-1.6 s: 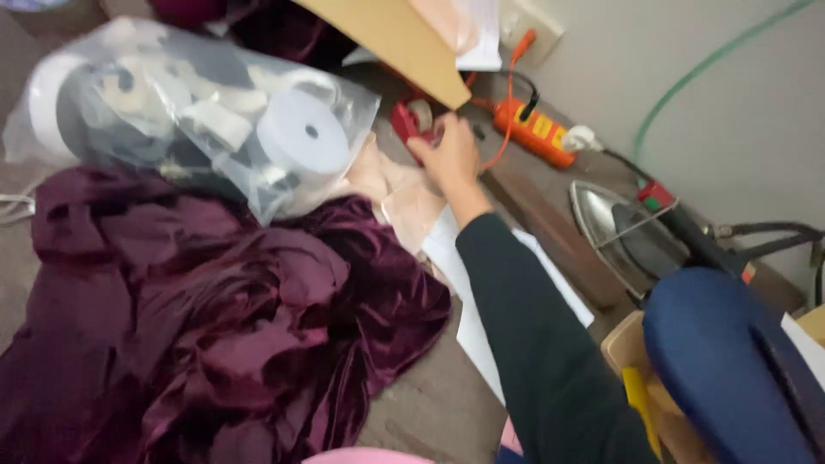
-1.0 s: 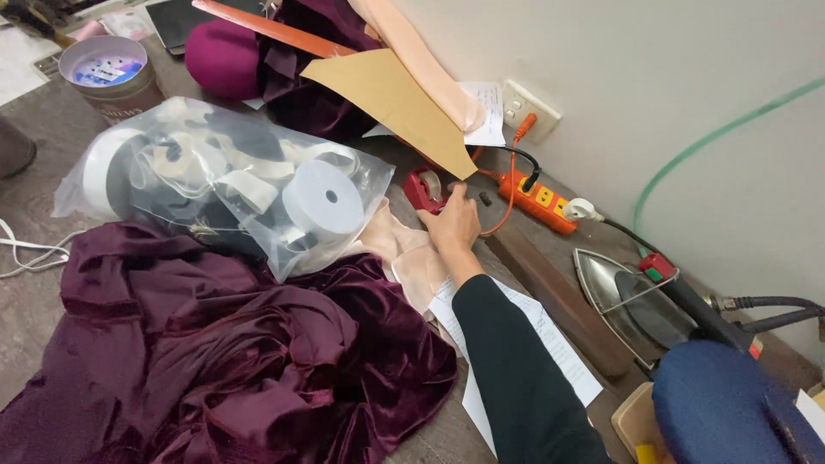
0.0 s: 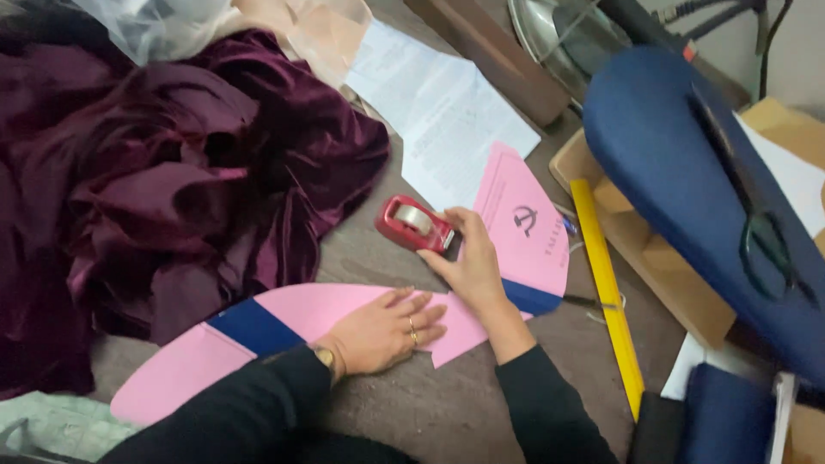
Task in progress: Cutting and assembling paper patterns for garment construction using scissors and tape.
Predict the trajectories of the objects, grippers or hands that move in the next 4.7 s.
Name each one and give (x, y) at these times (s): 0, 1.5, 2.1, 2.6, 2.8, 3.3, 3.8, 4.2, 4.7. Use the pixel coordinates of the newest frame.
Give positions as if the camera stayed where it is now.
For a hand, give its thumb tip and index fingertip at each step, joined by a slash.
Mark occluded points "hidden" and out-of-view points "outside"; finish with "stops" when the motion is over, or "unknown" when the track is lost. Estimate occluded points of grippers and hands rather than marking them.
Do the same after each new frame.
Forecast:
red tape dispenser: (418, 227) (414, 228) (414, 228) (414, 228) (415, 227) (406, 229) (396, 223) (395, 224) (390, 230)
right hand: (421, 255)/(448, 212) (438, 228)/(444, 232) (443, 226)/(449, 233) (446, 230)/(457, 235) (445, 228)/(455, 232) (447, 230)/(454, 232) (440, 224)/(444, 230) (446, 227)/(447, 230) (458, 209)/(455, 234)

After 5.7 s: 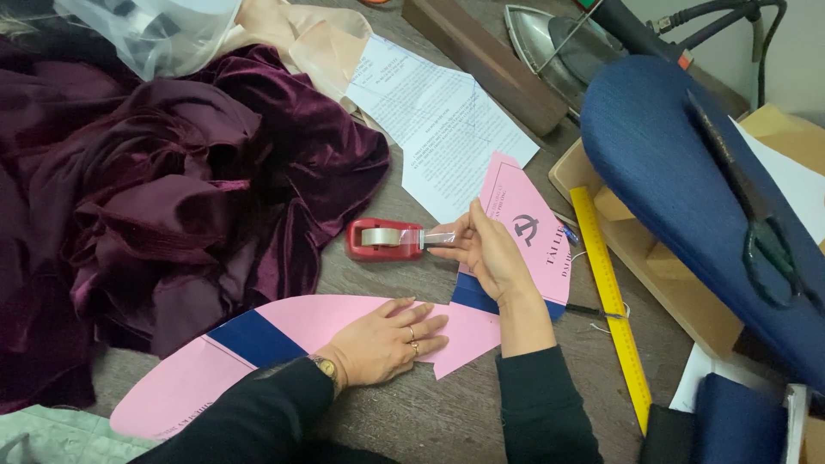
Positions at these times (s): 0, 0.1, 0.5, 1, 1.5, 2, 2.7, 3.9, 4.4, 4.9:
piece of clear tape: (438, 237) (439, 238) (431, 236) (428, 237) (427, 238) (425, 236) (430, 235) (466, 281) (454, 300) (447, 301)
right hand: (471, 201)/(455, 236) (450, 216)/(451, 235) (438, 228)/(451, 236) (435, 228)/(450, 237) (437, 231)/(452, 236) (439, 227)/(451, 234) (426, 231)/(437, 236) (487, 310)/(487, 290) (474, 314)/(471, 298) (449, 331)/(463, 305)

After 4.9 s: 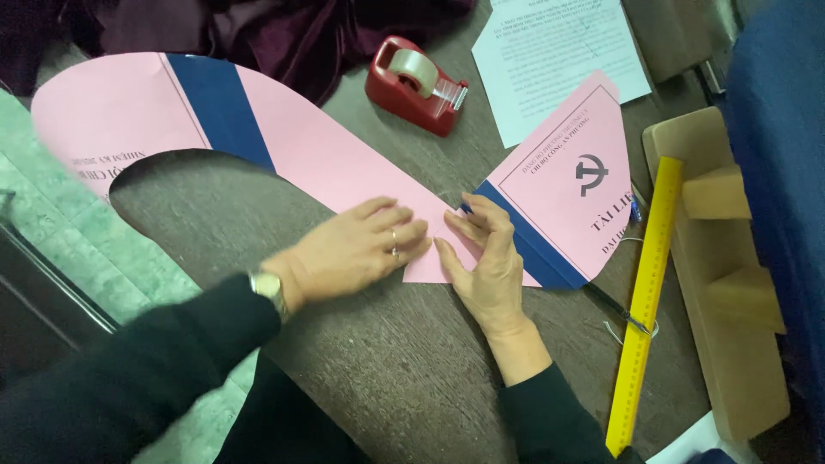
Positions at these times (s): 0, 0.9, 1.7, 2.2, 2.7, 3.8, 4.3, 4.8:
piece of clear tape: (454, 202) (451, 207) (471, 211) (460, 217) (450, 207) (448, 213) (448, 222) (447, 224)
left hand: (403, 260)/(421, 252) (407, 275)/(426, 253) (419, 266)/(424, 253) stops
right hand: (438, 240)/(470, 211) (437, 241)/(469, 213) (489, 219)/(506, 197) (472, 212)/(464, 250) (448, 201)/(450, 236) (448, 203)/(458, 226) (451, 225)/(454, 224) (455, 231)/(451, 224)

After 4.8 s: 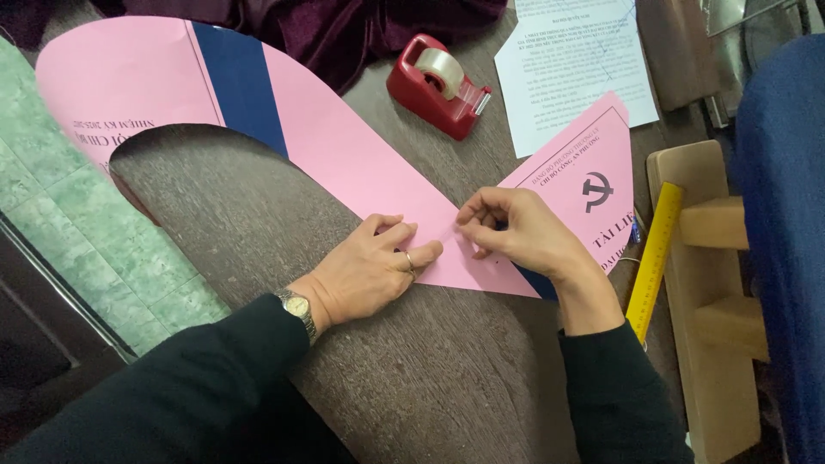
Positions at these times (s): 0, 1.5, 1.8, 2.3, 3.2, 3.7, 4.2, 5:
long curved pink paper pattern: (294, 103) (294, 103) (294, 103) (294, 103) (294, 103) (294, 103) (294, 103) (268, 123)
piece of clear tape: (454, 227) (463, 221) (455, 226) (450, 234) (446, 234) (438, 235) (467, 218) (462, 251)
left hand: (420, 266)/(421, 260) (422, 266)/(420, 262) (423, 267)/(420, 261) (423, 263)/(428, 253) (428, 255)/(437, 245) (427, 253)/(428, 241) (426, 256)/(425, 249) (388, 237)/(409, 221)
right hand: (462, 235)/(458, 227) (475, 220)/(471, 215) (467, 226)/(460, 211) (445, 260)/(443, 239) (440, 252)/(445, 237) (443, 237)/(447, 236) (480, 212)/(484, 211) (472, 252)/(472, 249)

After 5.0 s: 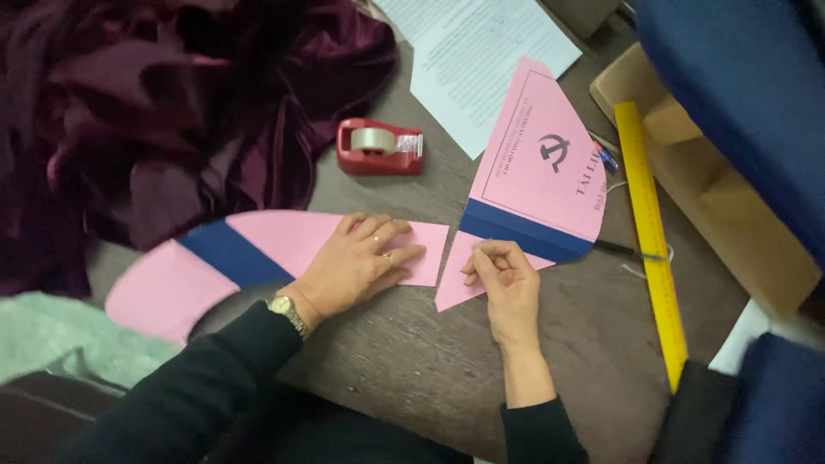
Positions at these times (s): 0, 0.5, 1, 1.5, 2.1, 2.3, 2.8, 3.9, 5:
long curved pink paper pattern: (273, 247) (286, 253) (323, 281) stops
piece of clear tape: (469, 255) (427, 275) (404, 269) (403, 271) (407, 261) (405, 264) (413, 266) (422, 261) (423, 259)
left hand: (407, 273)/(416, 252) (379, 268)/(398, 254) (394, 257)/(404, 252) (399, 260)/(395, 259) (397, 250)/(390, 253) (398, 249)/(390, 253) (407, 243)/(401, 244) (412, 248)/(413, 238) (412, 247)/(410, 238)
right hand: (477, 252)/(476, 249) (423, 275)/(420, 268) (405, 281)/(401, 256) (404, 284)/(403, 255) (439, 278)/(415, 269) (427, 277)/(408, 273) (416, 281)/(412, 287) (424, 272)/(418, 282) (423, 270)/(415, 281)

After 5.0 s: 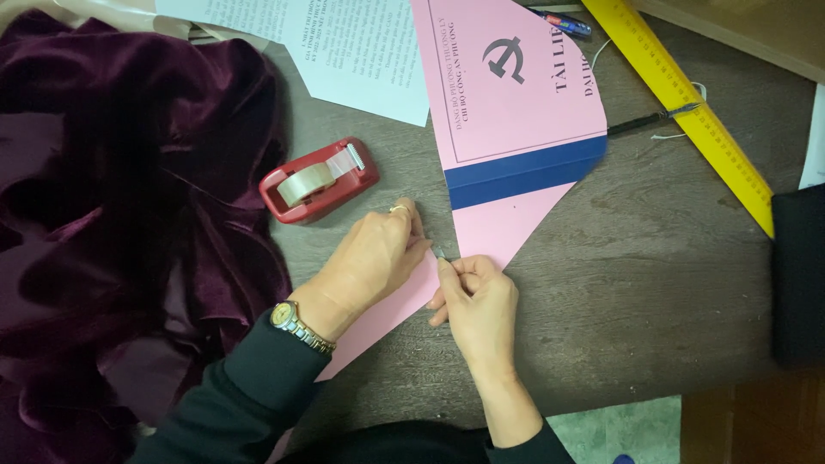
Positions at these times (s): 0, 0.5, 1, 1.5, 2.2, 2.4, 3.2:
left hand: (420, 246)/(413, 237) (419, 246)/(412, 238) (417, 246)/(412, 238) (418, 246)/(413, 238) (418, 245)/(402, 222) stops

